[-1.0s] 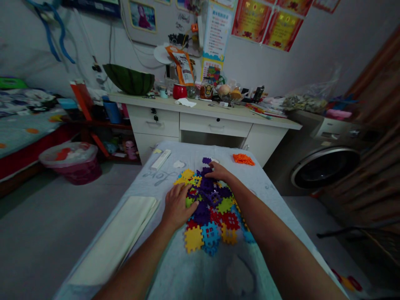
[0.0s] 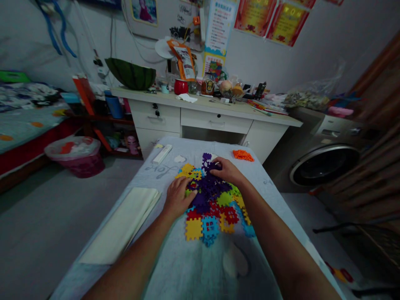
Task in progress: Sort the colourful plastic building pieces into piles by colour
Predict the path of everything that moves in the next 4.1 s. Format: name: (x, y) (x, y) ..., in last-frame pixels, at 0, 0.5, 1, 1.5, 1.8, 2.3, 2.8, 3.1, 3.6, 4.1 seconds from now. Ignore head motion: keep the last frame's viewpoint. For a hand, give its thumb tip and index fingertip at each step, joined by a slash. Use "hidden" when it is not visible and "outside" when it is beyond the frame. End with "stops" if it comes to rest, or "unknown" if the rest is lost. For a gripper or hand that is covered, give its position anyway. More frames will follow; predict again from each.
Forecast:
purple square building piece: (207, 156) (207, 156) (207, 156) (207, 156) (207, 156) (207, 156) (202, 159) (209, 171) hidden hidden
right hand: (210, 173)/(210, 165) (213, 197)/(208, 184) (218, 201)/(214, 190) (230, 172)/(226, 167) (208, 164)/(208, 158) (210, 163)/(208, 160) (201, 163)/(203, 156) (205, 178)/(203, 170) (211, 191)/(204, 175) (221, 212)/(217, 201)

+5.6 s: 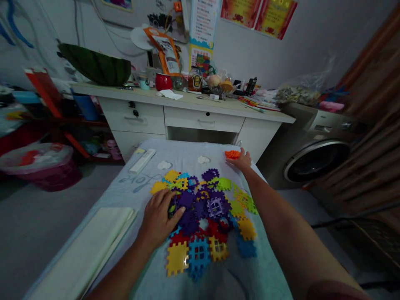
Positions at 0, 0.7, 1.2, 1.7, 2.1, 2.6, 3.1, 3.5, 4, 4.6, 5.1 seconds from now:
bunch of orange building pieces: (233, 155) (230, 157) (224, 169) (193, 205) stops
right hand: (227, 160)/(241, 149) (230, 160)/(234, 153) (226, 176)/(221, 164) (219, 164)/(225, 155) (224, 168)/(227, 162) (224, 180)/(225, 170) (223, 185)/(222, 178) (223, 182)/(224, 178) (227, 178)/(230, 177) (223, 166)/(224, 158) (207, 174)/(205, 170)

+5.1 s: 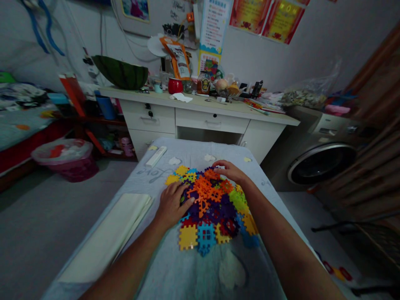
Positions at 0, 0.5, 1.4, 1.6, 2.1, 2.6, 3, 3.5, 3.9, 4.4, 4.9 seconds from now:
bunch of orange building pieces: (208, 189) (208, 189) (213, 192) (212, 190) (213, 189) (215, 186) (220, 186) (214, 190) (214, 190) (208, 192) (216, 191)
left hand: (192, 198)/(189, 187) (192, 199)/(189, 187) (207, 223)/(214, 204) (207, 222)/(212, 204) (205, 216)/(205, 200) (213, 206)/(212, 187) (218, 204)/(223, 199) (198, 192)/(199, 192) (198, 189)/(203, 186) (196, 205)/(191, 188) (207, 198)/(207, 186)
right hand: (215, 169)/(212, 166) (207, 176)/(207, 164) (230, 200)/(225, 189) (235, 194)/(233, 188) (241, 190)/(239, 189) (244, 188)/(243, 188) (238, 191)/(238, 188) (236, 193)/(236, 188) (226, 199)/(221, 190) (219, 202)/(217, 193) (235, 190)/(233, 182)

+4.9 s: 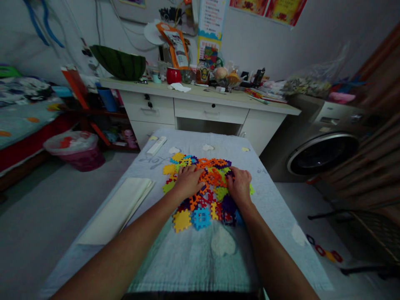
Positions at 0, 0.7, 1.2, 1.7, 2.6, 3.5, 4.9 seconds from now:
pile of mixed-colour building pieces: (206, 190) (203, 191) (204, 191) (206, 189) (205, 190) (204, 185) (203, 174)
bunch of orange building pieces: (211, 175) (202, 176) (205, 178) (204, 179) (200, 175) (201, 172) hidden
left hand: (203, 183)/(204, 172) (184, 172)/(185, 168) (194, 176)/(192, 165) (189, 224)/(189, 182) (188, 185)/(187, 174) (196, 221)/(191, 181) (186, 181)/(188, 170)
right hand: (229, 176)/(228, 169) (214, 186)/(215, 174) (227, 178)/(228, 171) (228, 178)/(233, 171) (214, 169)/(215, 155) (220, 213)/(224, 186) (235, 222)/(231, 202)

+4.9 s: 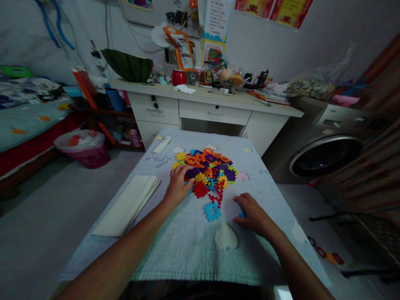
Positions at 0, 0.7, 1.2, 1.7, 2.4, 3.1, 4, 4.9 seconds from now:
left hand: (191, 179)/(193, 169) (191, 180)/(191, 178) (182, 168)/(180, 159) (195, 175)/(192, 167) (184, 168)/(187, 161) (201, 164)/(198, 154) (194, 192)/(187, 170) (198, 177)/(196, 164)
right hand: (237, 220)/(233, 201) (208, 176)/(201, 164) (209, 168)/(206, 155) unknown

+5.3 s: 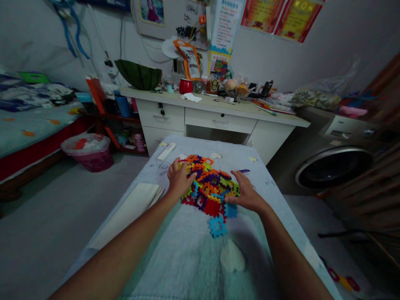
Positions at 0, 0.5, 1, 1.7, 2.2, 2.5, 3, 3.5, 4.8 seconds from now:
left hand: (194, 173)/(189, 164) (204, 178)/(202, 171) (199, 161)/(199, 160) (205, 171)/(204, 170) (204, 219)/(204, 180) (204, 231)/(202, 189) (205, 200)/(203, 181) (198, 177)/(194, 170) (198, 207)/(186, 177)
right hand: (226, 198)/(230, 173) (225, 193)/(225, 175) (231, 172)/(232, 164) (229, 181)/(228, 174) (222, 198)/(228, 173) (225, 224)/(228, 187) (224, 198)/(222, 180) (222, 175)/(220, 168) (216, 188)/(216, 183)

